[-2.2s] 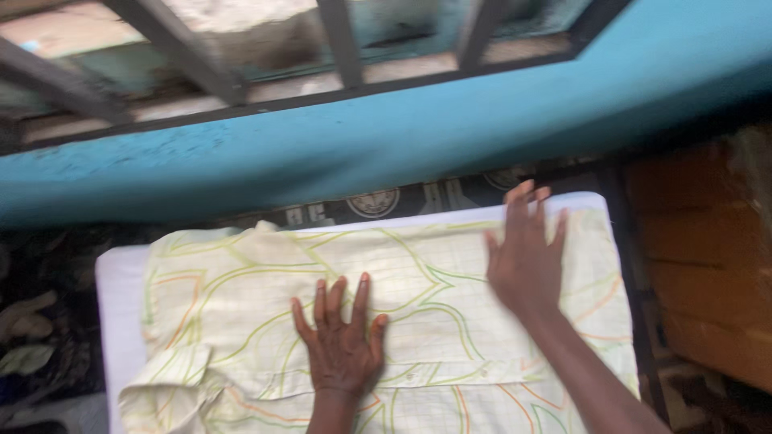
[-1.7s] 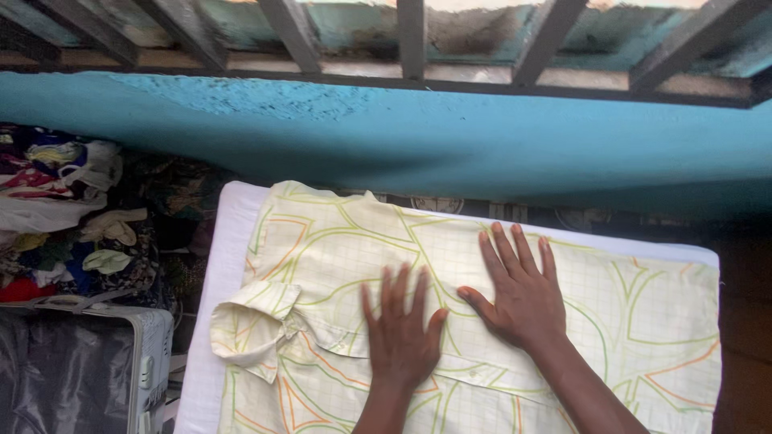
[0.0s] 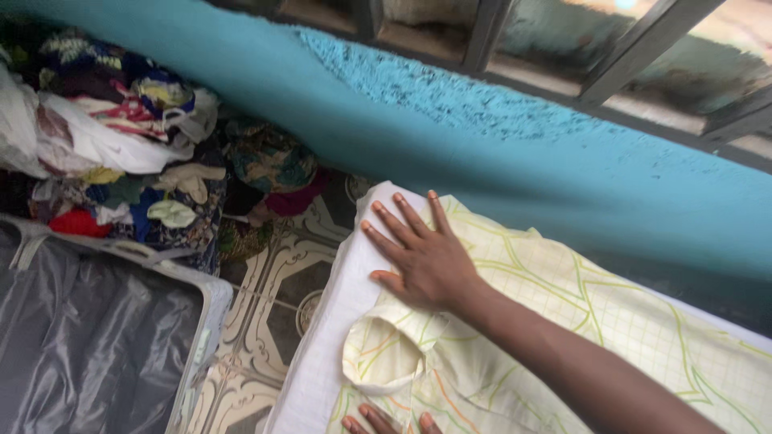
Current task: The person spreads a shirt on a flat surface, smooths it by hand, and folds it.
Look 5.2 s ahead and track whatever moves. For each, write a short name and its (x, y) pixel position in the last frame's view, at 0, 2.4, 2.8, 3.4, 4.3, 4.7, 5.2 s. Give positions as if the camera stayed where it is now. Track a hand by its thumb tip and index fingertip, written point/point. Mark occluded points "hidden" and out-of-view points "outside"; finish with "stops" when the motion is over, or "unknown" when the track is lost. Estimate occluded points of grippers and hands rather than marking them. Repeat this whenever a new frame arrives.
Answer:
cream shirt with green and orange leaf pattern: (555, 374) (555, 374) (555, 374) (555, 374) outside outside outside
right hand: (371, 273)/(366, 220) outside outside outside outside outside outside

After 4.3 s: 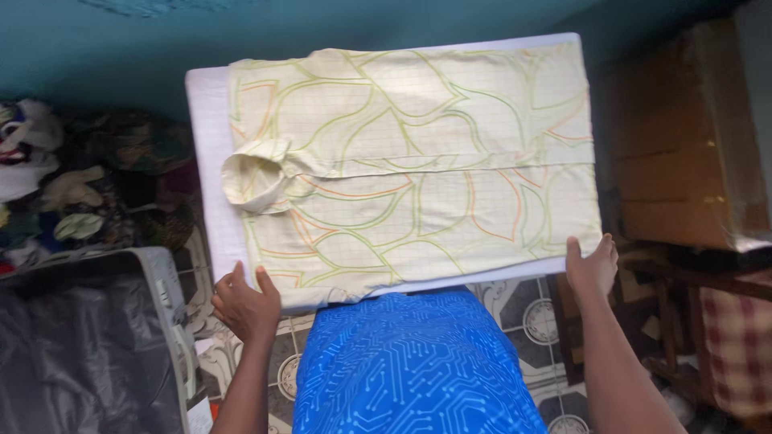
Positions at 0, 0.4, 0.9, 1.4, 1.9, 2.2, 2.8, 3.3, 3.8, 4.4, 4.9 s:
cream shirt with green and orange leaf pattern: (410, 169) (401, 179) (405, 183) (404, 208) (420, 198) (425, 187) (464, 173) (500, 273) (417, 263) outside hidden
left hand: (262, 272)/(238, 264) (243, 253)/(241, 263) (234, 270)/(231, 275) (242, 300)/(233, 306) (293, 139)/(296, 133) (343, 105)/(329, 84) (303, 141)/(247, 138) (201, 309)/(185, 305) (74, 338)/(38, 314) unknown
right hand: (570, 238)/(610, 234) (571, 232)/(594, 236) (581, 241)/(588, 241) (575, 278)/(584, 281) (559, 131)/(558, 125) (545, 98)/(546, 85) (655, 86)/(645, 86) outside outside outside outside

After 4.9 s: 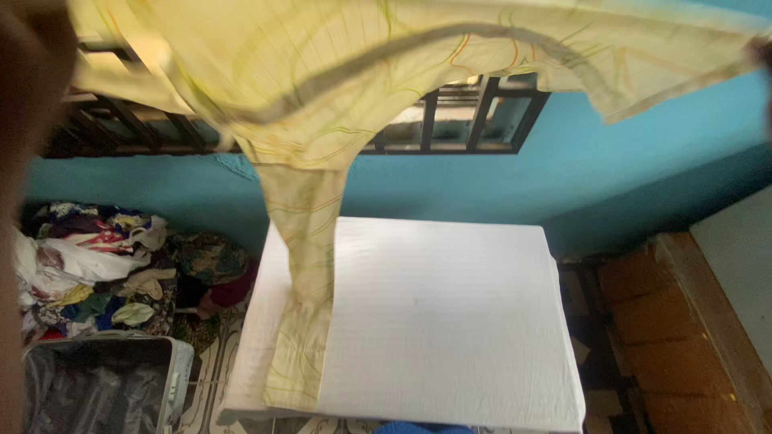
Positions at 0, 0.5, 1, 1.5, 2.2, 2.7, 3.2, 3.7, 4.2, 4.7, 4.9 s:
cream shirt with green and orange leaf pattern: (362, 60) (389, 276) (391, 309) (404, 310) (401, 298) (404, 300) (389, 341) (392, 354) (382, 325) (402, 336) (394, 330)
left hand: (141, 55)/(137, 53) (258, 336)/(276, 330) (269, 415)/(274, 405) (286, 432)/(289, 420) (265, 317)/(258, 322) (288, 233)/(283, 242) (316, 391)/(311, 397) (282, 294)/(271, 286) (244, 137)/(240, 123) (300, 263)/(289, 261) (278, 218)/(273, 215)
right hand: (693, 106)/(706, 103) (540, 327)/(538, 321) (539, 415)/(534, 406) (562, 412)/(554, 408) (510, 374)/(519, 365) (435, 381)/(445, 368) (434, 399)/(438, 373) (441, 403)/(446, 382) (440, 411)/(446, 386) (431, 421)/(437, 391) (428, 423)/(434, 394)

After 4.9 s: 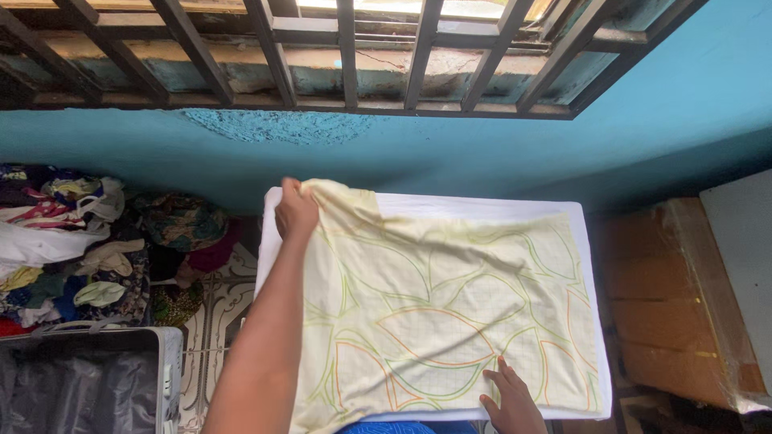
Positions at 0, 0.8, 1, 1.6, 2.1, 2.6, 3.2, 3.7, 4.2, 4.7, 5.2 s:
cream shirt with green and orange leaf pattern: (440, 307) (434, 304) (432, 298) (435, 288) (436, 290) (447, 291) (443, 289) (430, 283) (428, 287) (411, 290) (411, 290)
left hand: (309, 192)/(301, 189) (343, 204)/(340, 202) (403, 192)/(409, 184) (417, 183)/(418, 166) (348, 384)/(318, 356) (280, 286)/(268, 294) (261, 284)/(253, 293) (271, 363)/(260, 368) (270, 384)/(258, 391) (374, 368)/(368, 334) (395, 368)/(374, 326)
right hand: (483, 398)/(485, 369) (557, 230)/(557, 218) (549, 216)/(548, 205) (564, 217)/(570, 200) (580, 374)/(600, 350) (534, 383)/(553, 363) (541, 386)/(559, 361) (576, 376)/(602, 387) (592, 388)/(602, 392) (378, 375)/(388, 337) (569, 352)/(618, 344)

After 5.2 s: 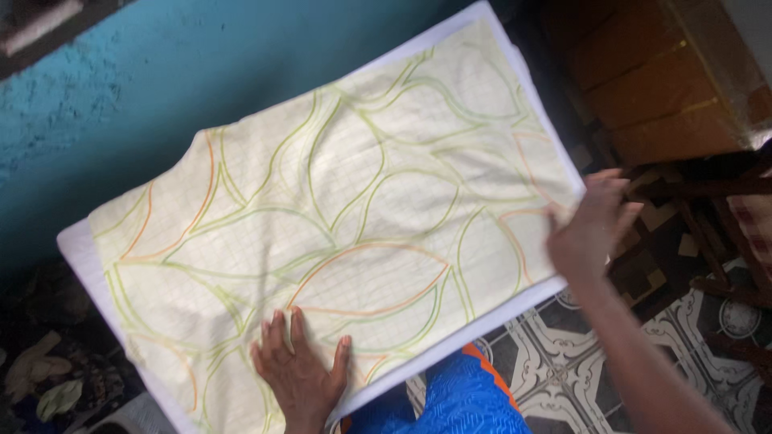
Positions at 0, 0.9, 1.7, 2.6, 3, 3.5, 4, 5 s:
left hand: (344, 336)/(295, 305) (380, 280)/(328, 261) (378, 274)/(329, 257) unknown
right hand: (548, 209)/(602, 174) (387, 273)/(362, 217) (399, 218)/(382, 159) (464, 232)/(476, 180) (535, 145)/(547, 136) (472, 189)/(468, 177) (507, 123)/(527, 95) (529, 115)/(542, 89)

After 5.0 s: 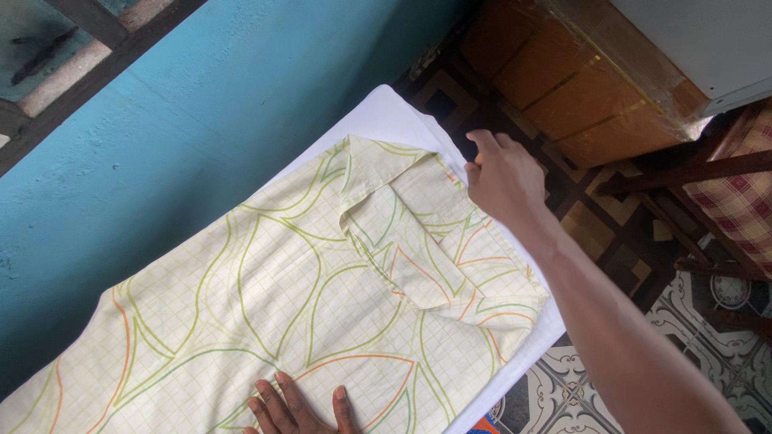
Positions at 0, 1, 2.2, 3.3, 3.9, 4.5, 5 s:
cream shirt with green and orange leaf pattern: (277, 344) (278, 344) (281, 347) (280, 325) stops
left hand: (338, 386)/(278, 377) (337, 383)/(276, 372) (338, 385)/(277, 375) (340, 368)/(281, 358) (345, 360)/(285, 347) (343, 355)/(284, 341) (340, 349)/(283, 331)
right hand: (464, 172)/(471, 143) (468, 253)/(474, 230) (516, 293)/(536, 289) (436, 294)/(461, 240) (450, 180)/(461, 137) (384, 138)/(397, 83) (381, 328)/(372, 267)

